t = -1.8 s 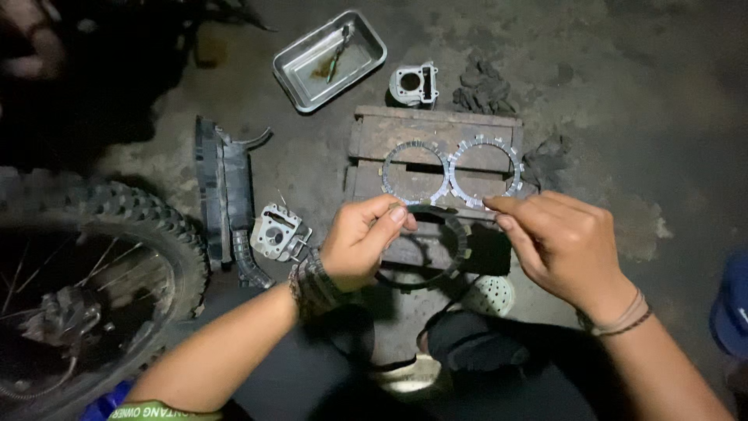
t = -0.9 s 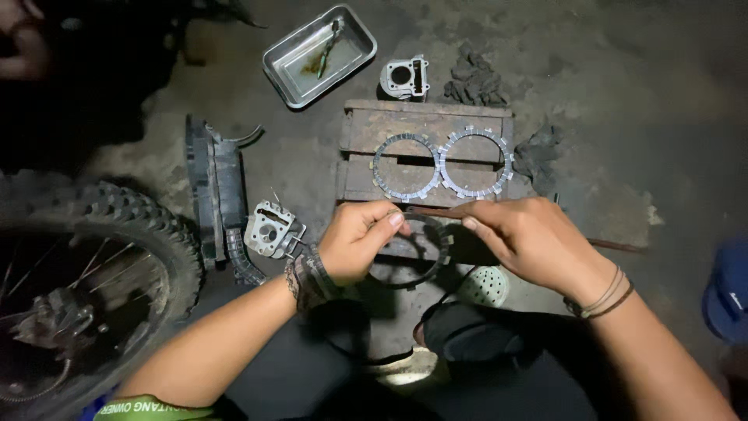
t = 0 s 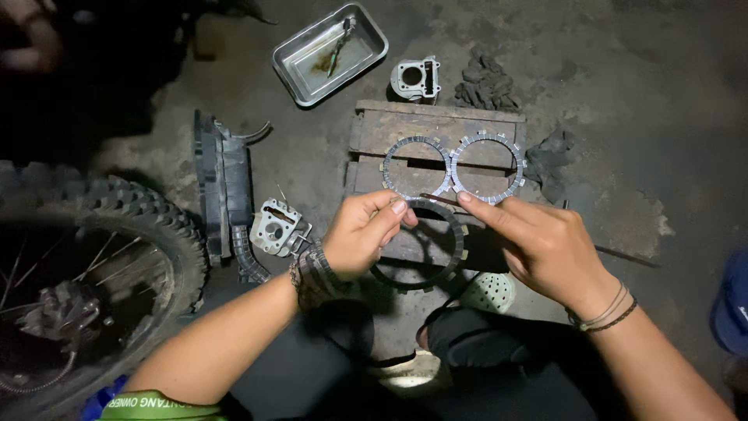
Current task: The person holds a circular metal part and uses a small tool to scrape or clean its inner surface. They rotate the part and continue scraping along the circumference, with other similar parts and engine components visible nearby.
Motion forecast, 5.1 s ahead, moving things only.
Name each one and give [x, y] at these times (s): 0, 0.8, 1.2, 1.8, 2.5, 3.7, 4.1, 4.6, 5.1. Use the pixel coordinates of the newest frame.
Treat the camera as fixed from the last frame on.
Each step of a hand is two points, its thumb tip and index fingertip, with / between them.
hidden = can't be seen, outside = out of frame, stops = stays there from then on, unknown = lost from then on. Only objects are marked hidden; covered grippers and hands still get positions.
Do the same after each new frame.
thin rusty hacksaw blade: [539, 228] [535, 233] [535, 230] [540, 237] [542, 232] [551, 231] [550, 230] [557, 231] [544, 235]

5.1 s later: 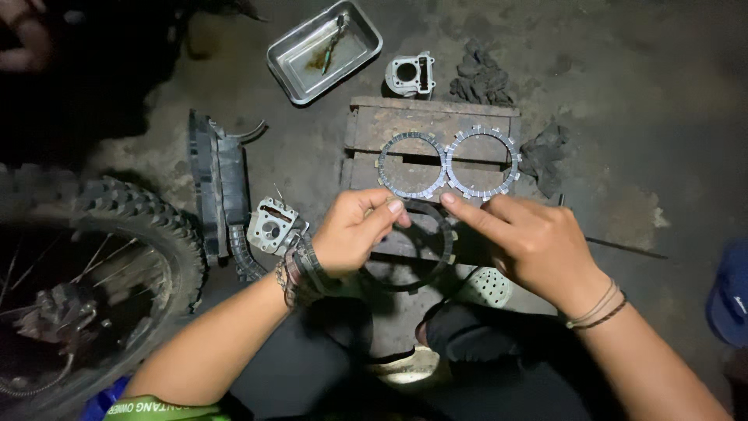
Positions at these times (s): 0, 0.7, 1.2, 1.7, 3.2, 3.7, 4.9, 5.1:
dark clutch plate ring: [407, 246] [406, 241] [414, 249] [410, 240] [410, 241] [411, 237] [402, 219] [405, 222]
thin rusty hacksaw blade: [538, 228] [548, 229] [519, 228] [535, 227] [530, 222] [543, 216] [522, 231] [521, 230]
left hand: [399, 202]/[404, 228] [395, 198]/[402, 222] [402, 204]/[411, 227] [395, 198]/[405, 222] [397, 197]/[410, 213] [394, 192]/[409, 209] [369, 181]/[388, 198] [376, 183]/[396, 199]
right hand: [503, 224]/[448, 201] [514, 225]/[462, 197] [482, 220]/[438, 198] [511, 218]/[462, 193] [494, 223]/[447, 194] [511, 206]/[480, 177] [488, 218]/[455, 188] [484, 221]/[452, 186]

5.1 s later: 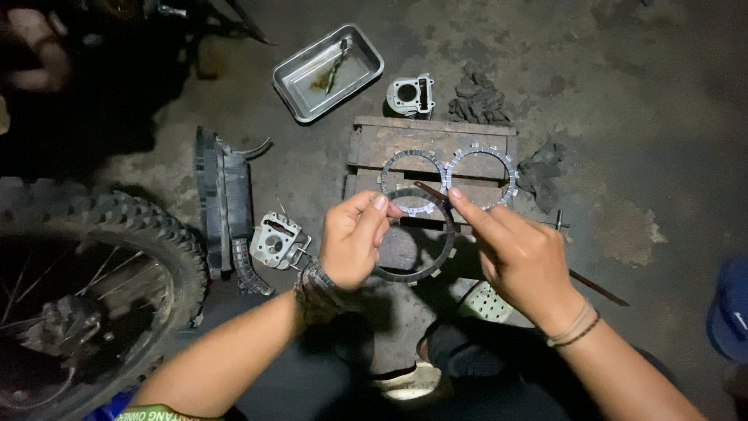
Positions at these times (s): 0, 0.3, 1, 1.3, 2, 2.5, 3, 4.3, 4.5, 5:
dark clutch plate ring: [409, 235] [407, 227] [409, 235] [412, 236] [411, 232] [405, 228] [403, 224] [408, 234] [415, 240] [425, 248]
thin rusty hacksaw blade: [521, 243] [530, 245] [527, 240] [525, 240] [524, 242] [528, 241] [531, 238] [540, 241] [535, 241] [525, 239]
left hand: [381, 197]/[400, 213] [375, 191]/[394, 208] [380, 198]/[398, 213] [383, 199]/[401, 216] [386, 192]/[400, 215] [380, 189]/[393, 211] [372, 186]/[388, 203] [376, 197]/[394, 215] [384, 205]/[402, 222] [397, 210]/[416, 229]
right hand: [485, 234]/[454, 200] [499, 231]/[467, 201] [499, 229]/[464, 200] [496, 228]/[462, 202] [492, 225]/[456, 190] [498, 224]/[459, 191] [498, 224]/[462, 196] [510, 232]/[472, 204] [506, 233]/[467, 205] [495, 230]/[458, 205]

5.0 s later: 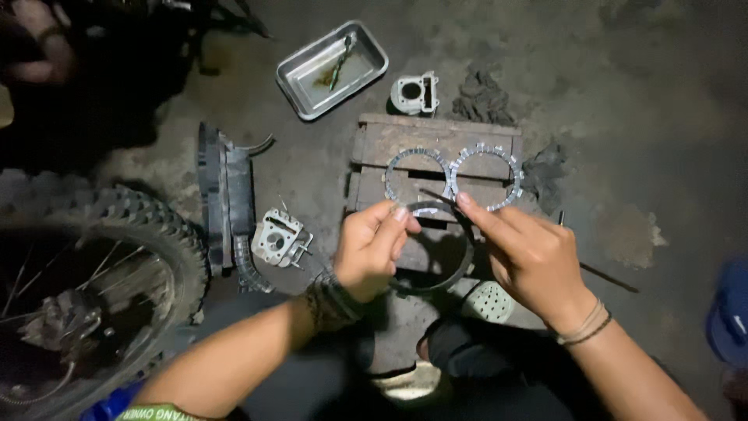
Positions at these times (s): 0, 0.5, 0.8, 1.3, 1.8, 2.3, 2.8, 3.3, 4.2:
dark clutch plate ring: [428, 248] [419, 240] [417, 239] [408, 239] [408, 239] [405, 237] [411, 233] stops
thin rusty hacksaw blade: [528, 240] [548, 243] [548, 241] [528, 247] [532, 247] [533, 249] [552, 247] [537, 246] [539, 245]
left hand: [400, 209]/[419, 229] [389, 202]/[407, 219] [388, 203]/[406, 219] [385, 202]/[402, 221] [382, 201]/[400, 219] [380, 200]/[399, 217] [384, 195]/[399, 213] stops
right hand: [498, 230]/[462, 205] [514, 234]/[480, 205] [519, 234]/[481, 208] [499, 238]/[467, 207] [498, 240]/[466, 209] [504, 243]/[467, 210] [516, 229]/[487, 198] [502, 235]/[469, 204] [503, 236]/[471, 204]

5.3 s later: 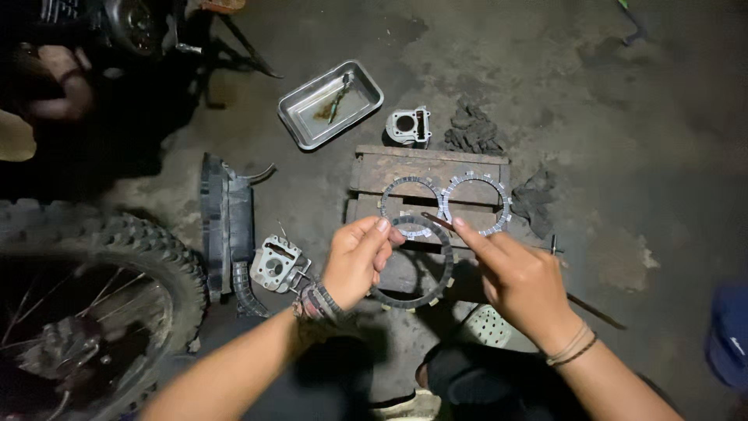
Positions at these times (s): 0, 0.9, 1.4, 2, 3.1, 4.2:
right hand: [487, 256]/[458, 229] [492, 261]/[456, 223] [508, 247]/[469, 216] [504, 262]/[453, 221] [487, 253]/[458, 229] [496, 251]/[467, 228]

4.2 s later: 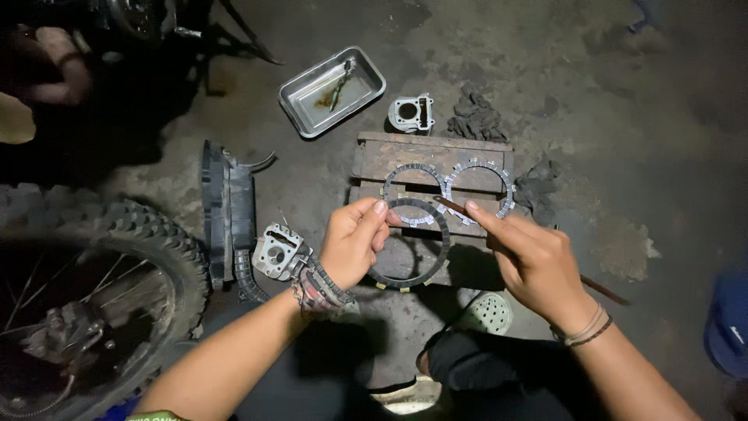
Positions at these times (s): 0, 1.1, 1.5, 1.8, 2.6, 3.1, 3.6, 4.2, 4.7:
dark clutch plate ring: [406, 243] [408, 241] [406, 242] [395, 239] [394, 232] [400, 234] [407, 251] [412, 257] [413, 259]
thin rusty hacksaw blade: [532, 250] [527, 251] [516, 248] [532, 240] [513, 266] [509, 261] [526, 255] [528, 252] [528, 249]
left hand: [379, 203]/[397, 220] [380, 203]/[398, 218] [376, 202]/[395, 219] [375, 196]/[388, 214] [370, 189]/[387, 212] [375, 196]/[390, 217] [391, 213]/[402, 236] [400, 219]/[407, 247] [399, 219]/[409, 244]
right hand: [500, 237]/[471, 213] [493, 239]/[466, 212] [487, 241]/[454, 210] [509, 230]/[478, 199] [501, 262]/[461, 218] [510, 263]/[461, 215] [511, 242]/[461, 219] [507, 244]/[460, 221] [495, 242]/[461, 221]

